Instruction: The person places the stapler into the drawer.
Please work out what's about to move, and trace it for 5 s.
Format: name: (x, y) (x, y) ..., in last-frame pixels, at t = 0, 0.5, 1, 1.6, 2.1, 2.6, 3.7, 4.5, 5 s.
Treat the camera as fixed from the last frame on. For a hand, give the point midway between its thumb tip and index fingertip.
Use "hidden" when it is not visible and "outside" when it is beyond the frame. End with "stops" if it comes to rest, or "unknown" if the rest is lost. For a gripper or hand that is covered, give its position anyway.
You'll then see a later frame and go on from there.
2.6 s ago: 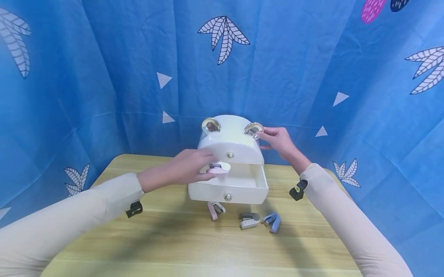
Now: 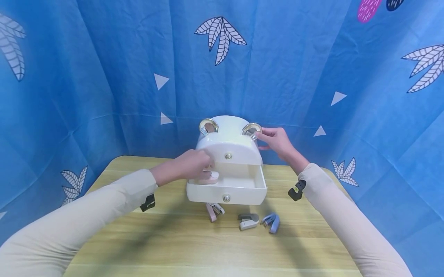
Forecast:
gray and white stapler: (248, 222) (248, 222) (248, 222) (248, 222) (253, 221) (253, 221) (251, 227) (252, 214) (247, 180)
left hand: (209, 172) (222, 171) (251, 196) (256, 224) (251, 223) (249, 223) (248, 229) (246, 214) (241, 181)

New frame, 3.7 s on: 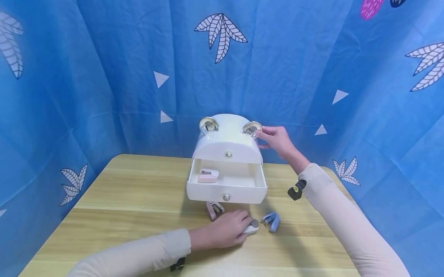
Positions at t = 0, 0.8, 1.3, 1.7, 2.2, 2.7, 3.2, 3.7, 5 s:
gray and white stapler: (251, 226) (252, 214) (248, 180) (245, 173) (247, 175) (247, 179) (245, 179) hidden (241, 178)
left hand: (247, 228) (246, 213) (241, 180) (239, 173) (244, 174) stops

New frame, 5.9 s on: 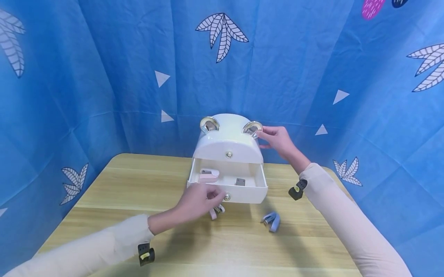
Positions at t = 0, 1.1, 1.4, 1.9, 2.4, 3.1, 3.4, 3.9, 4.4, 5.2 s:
white rectangular drawer with gold knob: (228, 192) (227, 191) (228, 188) (227, 179) (227, 172) stops
left hand: (222, 199) (227, 203) (228, 200) (227, 189) (227, 182) (227, 178) (227, 176) (227, 176) (218, 183) (223, 189)

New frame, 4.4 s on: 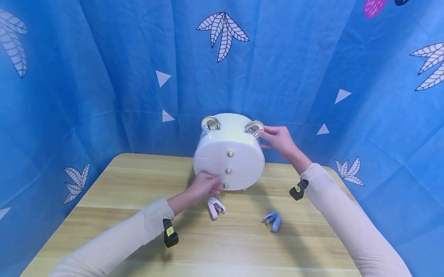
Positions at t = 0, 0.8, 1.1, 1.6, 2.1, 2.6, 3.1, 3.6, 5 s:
pink and white stapler: (216, 208) (216, 208) (216, 208) (216, 208) (216, 208) (216, 208) (216, 208) (216, 208) (220, 227)
white curved drawer with gold knob: (228, 185) (229, 185) (230, 184) (229, 185) (227, 190) (227, 196) (226, 201) stops
left hand: (219, 182) (224, 188) (224, 189) (224, 190) (224, 197) (223, 205) (224, 211) (218, 217) (217, 225)

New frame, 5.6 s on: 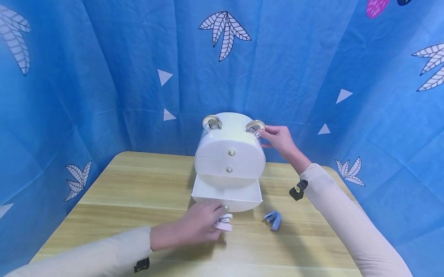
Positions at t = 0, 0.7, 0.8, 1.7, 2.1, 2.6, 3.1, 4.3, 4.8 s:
pink and white stapler: (223, 222) (211, 184) (210, 185) (208, 191) (230, 193) stops
left hand: (221, 222) (207, 185) (207, 186) (207, 193) (206, 188) (210, 186) (241, 192) (282, 221) (275, 223)

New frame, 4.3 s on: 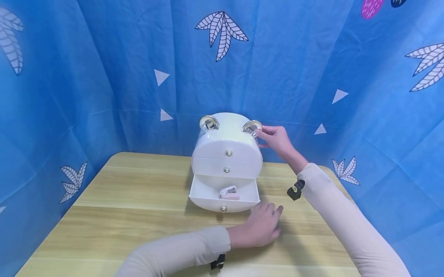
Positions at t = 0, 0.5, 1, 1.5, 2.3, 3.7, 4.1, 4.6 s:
blue stapler: hidden (275, 220) (276, 223) (278, 229) (236, 189) (205, 186) (203, 188) (203, 191)
left hand: (279, 219) (272, 222) (271, 228) (275, 232) (235, 191) (202, 187) (200, 189) (201, 191)

